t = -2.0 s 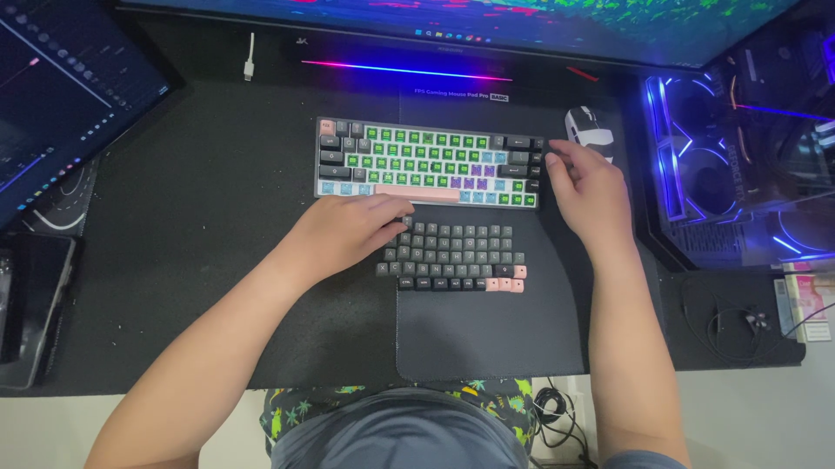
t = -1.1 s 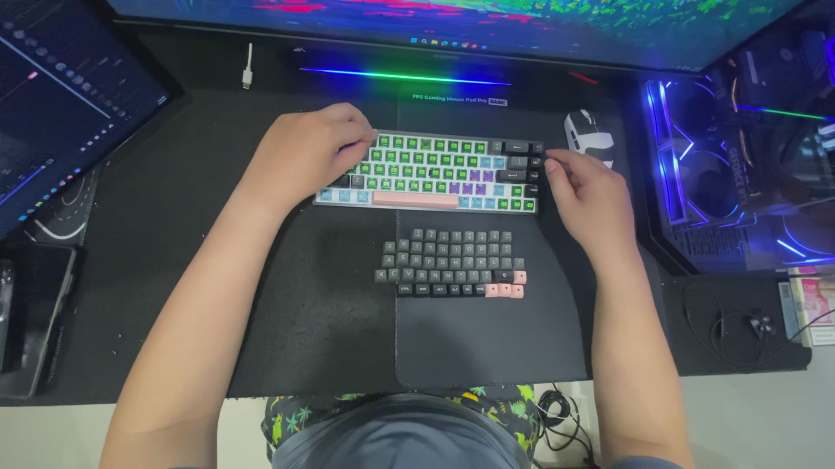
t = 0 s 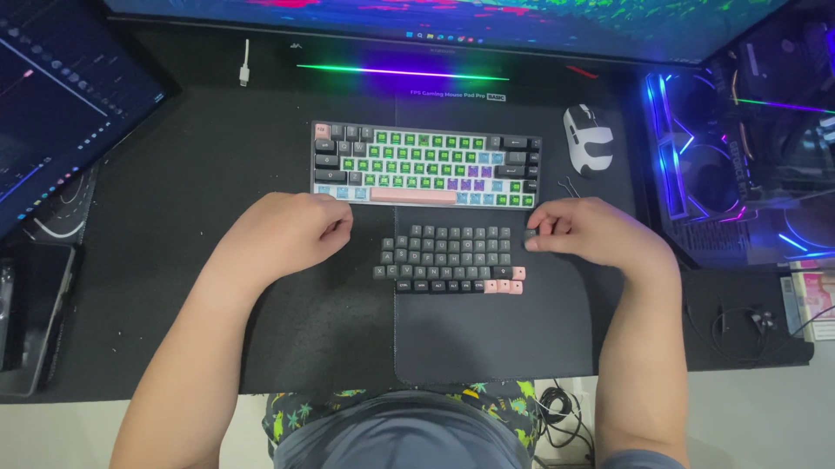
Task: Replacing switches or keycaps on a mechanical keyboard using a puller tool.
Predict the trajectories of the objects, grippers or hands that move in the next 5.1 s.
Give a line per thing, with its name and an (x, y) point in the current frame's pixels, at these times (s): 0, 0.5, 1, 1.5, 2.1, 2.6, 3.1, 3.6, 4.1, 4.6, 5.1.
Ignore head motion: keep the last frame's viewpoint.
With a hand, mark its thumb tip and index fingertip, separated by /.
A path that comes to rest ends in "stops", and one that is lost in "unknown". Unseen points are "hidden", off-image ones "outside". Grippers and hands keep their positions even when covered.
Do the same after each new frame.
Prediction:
dark gray keycap: (531, 234) (501, 174) (484, 169) stops
dark gray keycap: (505, 258) (505, 258) (505, 258) (505, 258) (524, 246) (522, 190) (474, 167) stops
dark gray keycap: (505, 232) (505, 232) (505, 232) (505, 232) (505, 232) (505, 232) (505, 232) (505, 230) (506, 229) (516, 191) (480, 139)
left hand: (344, 226)/(338, 243) (346, 237)/(349, 233) (344, 243)/(348, 227) stops
right hand: (538, 247)/(535, 237) (506, 188)/(504, 173) (495, 176)/(487, 166) (504, 191)/(497, 176) (535, 250)/(541, 233) (522, 200)/(527, 184) (478, 177)/(474, 164) (483, 194)/(470, 172) (519, 228)/(506, 218) (522, 202)/(512, 187) (483, 148)/(480, 135)

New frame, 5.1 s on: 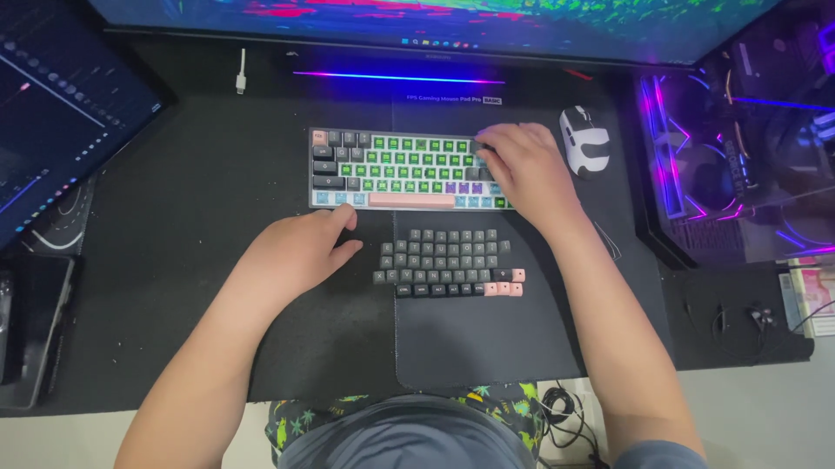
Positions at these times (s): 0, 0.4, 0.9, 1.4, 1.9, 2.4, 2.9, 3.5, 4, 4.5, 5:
dark gray keycap: (505, 246) (505, 246) (504, 244) (516, 195) (497, 159) stops
dark gray keycap: (492, 234) (492, 234) (492, 234) (492, 234) (492, 234) (492, 234) (492, 234) (499, 229) (469, 139) stops
right hand: (481, 153)/(478, 140) (480, 152)/(473, 142) (512, 238)/(501, 232) (521, 201)/(516, 191) (504, 165)/(505, 156) (504, 165)/(503, 168) (506, 203)/(496, 186) (508, 239)/(498, 224) (471, 151)/(468, 135) (466, 152)/(462, 138) (469, 156)/(461, 140)

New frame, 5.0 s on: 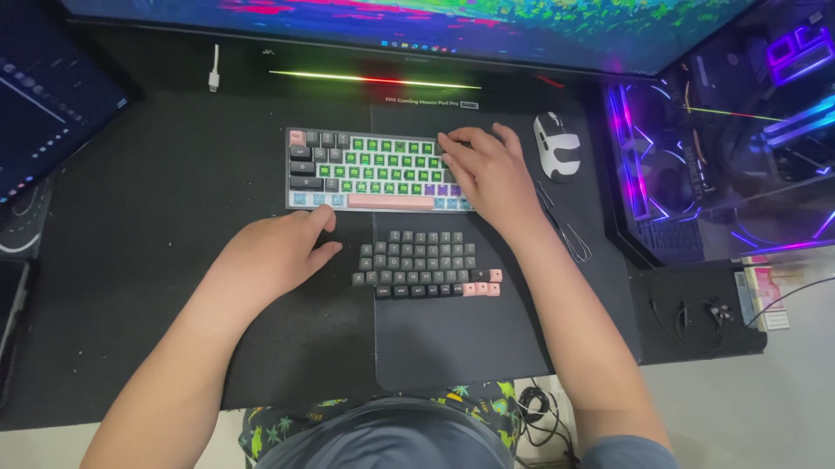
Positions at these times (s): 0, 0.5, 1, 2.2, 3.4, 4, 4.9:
dark gray keycap: (458, 237) (459, 236) (454, 205) (426, 145) hidden hidden (431, 146)
dark gray keycap: (446, 237) (446, 237) (446, 237) (446, 237) (421, 145) stops
right hand: (447, 158)/(440, 142) (472, 238)/(463, 231) (463, 217)/(449, 207) (431, 157)/(424, 143) (421, 155)/(423, 140) (415, 154)/(412, 143) (444, 233)/(438, 229)

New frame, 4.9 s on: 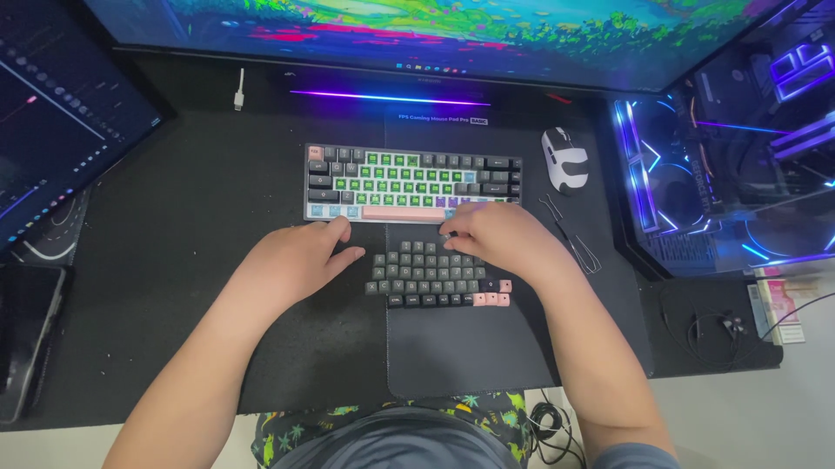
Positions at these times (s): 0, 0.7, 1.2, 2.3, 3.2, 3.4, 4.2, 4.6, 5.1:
dark gray keycap: (445, 242) (414, 156) stops
dark gray keycap: (431, 248) (431, 248) (431, 248) hidden (404, 158) stops
dark gray keycap: (417, 246) (417, 246) (417, 246) (417, 246) (417, 246) (417, 246) (422, 240) (392, 156) (393, 157)
left hand: (348, 251)/(342, 247) (347, 250)/(341, 245) (345, 252)/(343, 246) (453, 229)/(455, 220) (403, 164)/(402, 152) (406, 161)/(401, 160) (420, 247)/(419, 248) (389, 161)/(396, 150) (385, 166)/(393, 160)
right hand: (454, 243)/(448, 239) (416, 164)/(412, 147) (413, 165)/(413, 154) (538, 205)/(535, 202) (531, 208)/(534, 200) stops

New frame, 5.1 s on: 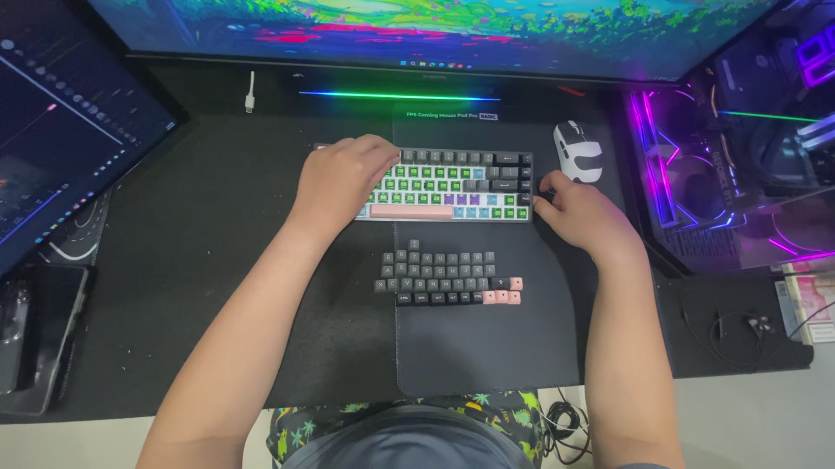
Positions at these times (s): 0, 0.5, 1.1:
left hand: (388, 164)/(397, 158) (388, 184)/(391, 164) (409, 247)/(410, 250)

